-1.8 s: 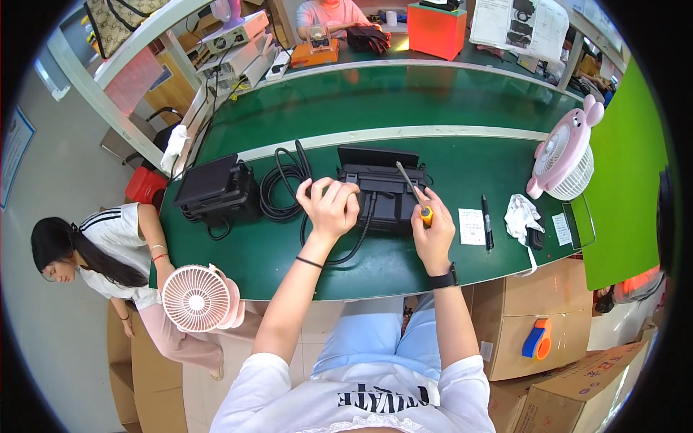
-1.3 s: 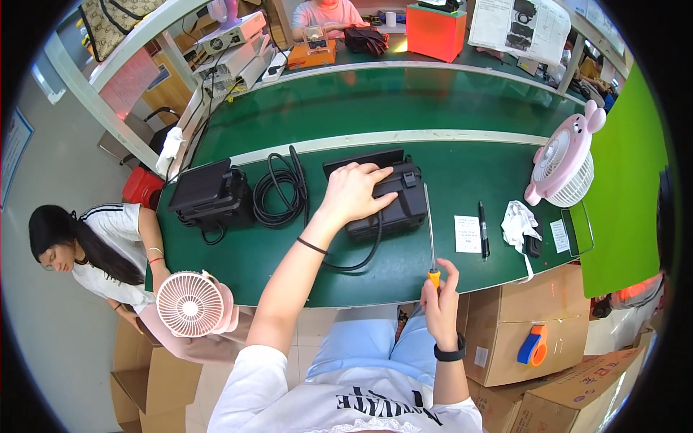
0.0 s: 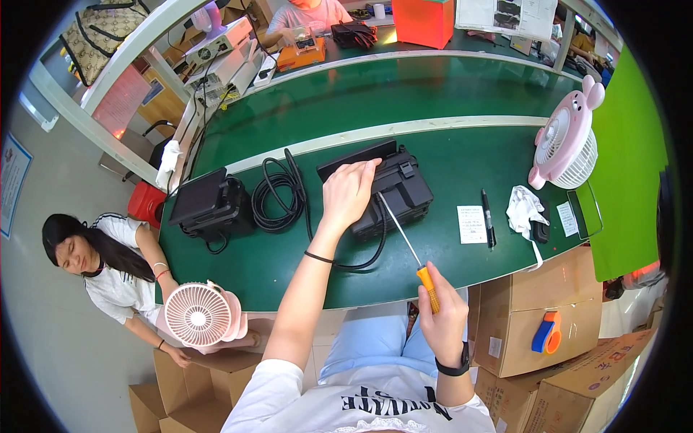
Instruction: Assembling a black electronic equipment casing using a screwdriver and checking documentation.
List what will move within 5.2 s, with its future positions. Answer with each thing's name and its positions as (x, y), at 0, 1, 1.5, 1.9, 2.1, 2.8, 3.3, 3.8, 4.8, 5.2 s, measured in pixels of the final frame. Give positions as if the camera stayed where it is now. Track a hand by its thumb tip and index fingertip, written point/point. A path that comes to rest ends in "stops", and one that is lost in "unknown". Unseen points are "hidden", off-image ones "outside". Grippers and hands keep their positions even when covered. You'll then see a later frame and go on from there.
yellow-handled screwdriver: (417, 260) (389, 269) (481, 226) (480, 203) (478, 200) (481, 194) (473, 205) (474, 209) (450, 213) (430, 217)
black casing with solar panel: (384, 194) (377, 191) (377, 211) (409, 231) (412, 230) (416, 229) (407, 231) (413, 230) (310, 219) (265, 206)
coiled black cable: (278, 199) (278, 199) (278, 199) (278, 199) (278, 199) (279, 191) (270, 196) (398, 212) (304, 202) (249, 194)
left hand: (372, 163)/(375, 163) (358, 168)/(362, 163) (382, 232)/(378, 204) (428, 284)/(436, 265) (409, 308)/(414, 304) (313, 196)/(288, 193) (283, 216)/(272, 206) (400, 289)/(405, 250) (337, 270)/(264, 230) (293, 236)/(226, 230)
right hand: (423, 288)/(431, 262) (396, 298)/(393, 271) (463, 247)/(464, 232) (463, 232)/(463, 219) (465, 232)/(463, 219) (467, 230)/(463, 220) (461, 231)/(457, 218) (462, 233)/(459, 220) (444, 232)/(444, 219) (430, 239)/(434, 226)

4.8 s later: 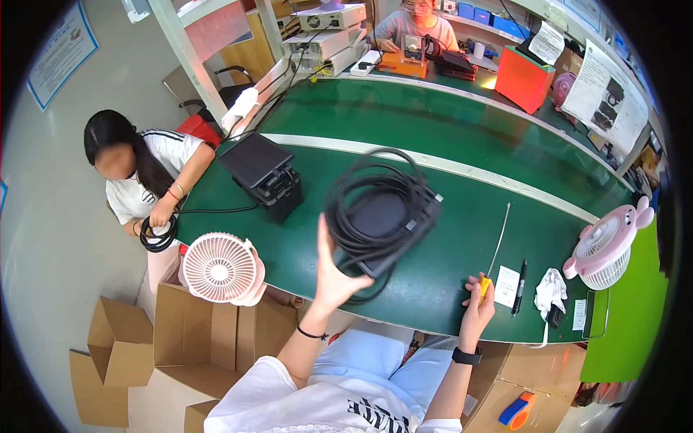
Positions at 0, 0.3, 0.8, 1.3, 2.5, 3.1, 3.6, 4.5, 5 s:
yellow-handled screwdriver: (491, 267) (472, 264) (472, 264) (471, 264) hidden (469, 265) stops
black casing with solar panel: (384, 225) (340, 193) (340, 194) (336, 193) (298, 186) (243, 166) (248, 171) stops
coiled black cable: (377, 206) (323, 175) (327, 177) (323, 179) (283, 174) (232, 153) stops
left hand: (378, 280)/(326, 216) (347, 232)/(283, 199) (350, 232)/(286, 199) (352, 234)/(285, 208) (318, 220)/(256, 206) (267, 175)/(215, 186) (377, 194)/(351, 168) (457, 285)/(475, 270) (460, 282)/(470, 275)
right hand: (480, 283)/(483, 271) (465, 284)/(471, 274) stops

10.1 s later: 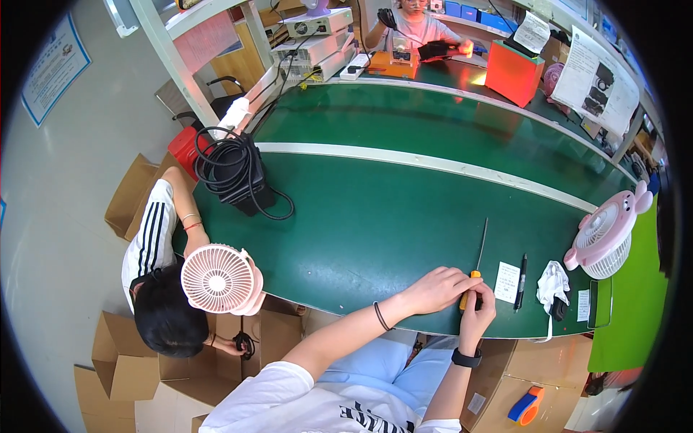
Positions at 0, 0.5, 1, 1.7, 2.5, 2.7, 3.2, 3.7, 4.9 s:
yellow-handled screwdriver: (478, 267) (476, 268) (475, 269) (476, 268) (476, 269) (476, 269) (489, 268) (488, 282) (500, 291)
black casing with solar panel: (437, 51) (437, 51) (437, 51) (437, 51) (437, 51) (437, 51) (437, 51) (437, 51) (457, 204)
coiled black cable: hidden hidden hidden hidden hidden (491, 118) (491, 118) (491, 118) (414, 230)
left hand: (458, 294)/(478, 278) (458, 294)/(478, 279) (453, 294)/(476, 278) (453, 294)/(477, 274) (452, 294)/(474, 275) (453, 293)/(474, 275) (462, 287)/(477, 275) (482, 185)/(489, 173) (434, 272)/(430, 267)
right hand: (474, 289)/(474, 286) (470, 290)/(471, 288) (467, 289)/(468, 286) (461, 290)/(468, 283) (458, 288)/(467, 284) (461, 286)/(470, 283) (485, 290)/(496, 279) (475, 303)/(479, 284) (467, 297)/(495, 285)

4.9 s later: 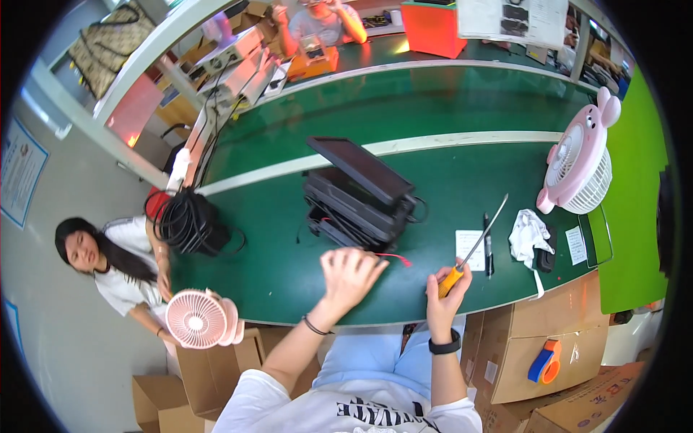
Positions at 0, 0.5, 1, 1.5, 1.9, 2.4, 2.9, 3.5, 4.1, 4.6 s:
yellow-handled screwdriver: (465, 261) (462, 257) (458, 264) (459, 265) (463, 261) (475, 265) (463, 247) (421, 250) (488, 232) (465, 220)
black casing with solar panel: (360, 198) (393, 280) (384, 266) (379, 274) (387, 267) (390, 264) (384, 266) (384, 266) (388, 268) (386, 274)
coiled black cable: (341, 231) (402, 302) (386, 300) (256, 265) (274, 274) stops
left hand: (383, 263)/(375, 259) (382, 295)/(386, 284) (399, 303)/(400, 258) (278, 290)/(242, 260) (331, 319)/(323, 301) (367, 291)/(359, 266) (361, 304)/(366, 284) (408, 317)/(397, 277) (397, 330)/(372, 301) (392, 337)/(364, 317)
right hand: (430, 276)/(457, 256) (434, 290)/(457, 262) (428, 292)/(455, 259) (429, 296)/(455, 260) (435, 290)/(461, 257) (435, 290)/(471, 261) (413, 271)/(449, 241) (399, 280)/(418, 250) (462, 243)/(477, 227) (446, 237)/(459, 222)

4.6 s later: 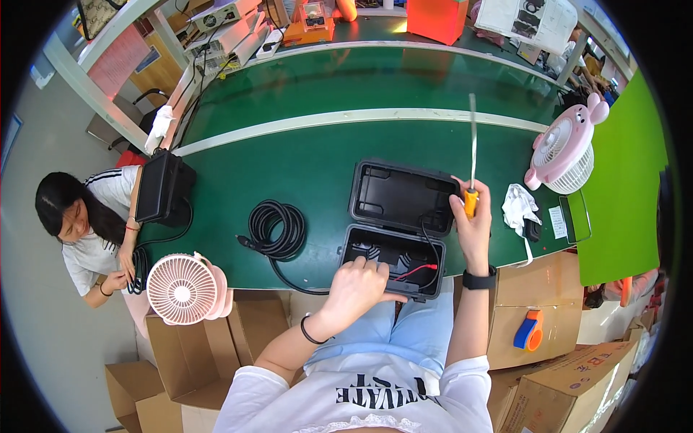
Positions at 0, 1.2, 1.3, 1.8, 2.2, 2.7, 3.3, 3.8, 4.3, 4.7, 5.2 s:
yellow-handled screwdriver: (472, 183) (485, 182) (483, 179) (486, 186) (488, 205) (482, 206) (481, 220) (490, 210) (501, 235) (477, 214) (462, 208)
black casing with solar panel: (398, 229) (394, 216) (393, 220) (389, 214) (388, 211) (386, 211) (386, 214) (381, 223) (383, 230) (385, 216) (384, 210)
left hand: (400, 298)/(372, 277) (422, 294)/(412, 278) (424, 293)/(415, 276) (432, 271)/(419, 252) (383, 274)/(380, 250) (372, 255)/(350, 234) (364, 262)/(337, 242) (366, 283)/(346, 279) (363, 284)/(345, 283) (367, 267)/(337, 255) (364, 246)/(346, 221)
right hand: (453, 198)/(466, 185) (457, 188)/(468, 181) (457, 186)/(465, 179) (454, 192)/(465, 186) (452, 200)/(466, 198) (445, 213)/(461, 205) (441, 221)/(459, 218) (446, 213)/(467, 210) (448, 231)/(473, 227) (442, 225)/(456, 223) (435, 218)/(444, 217)

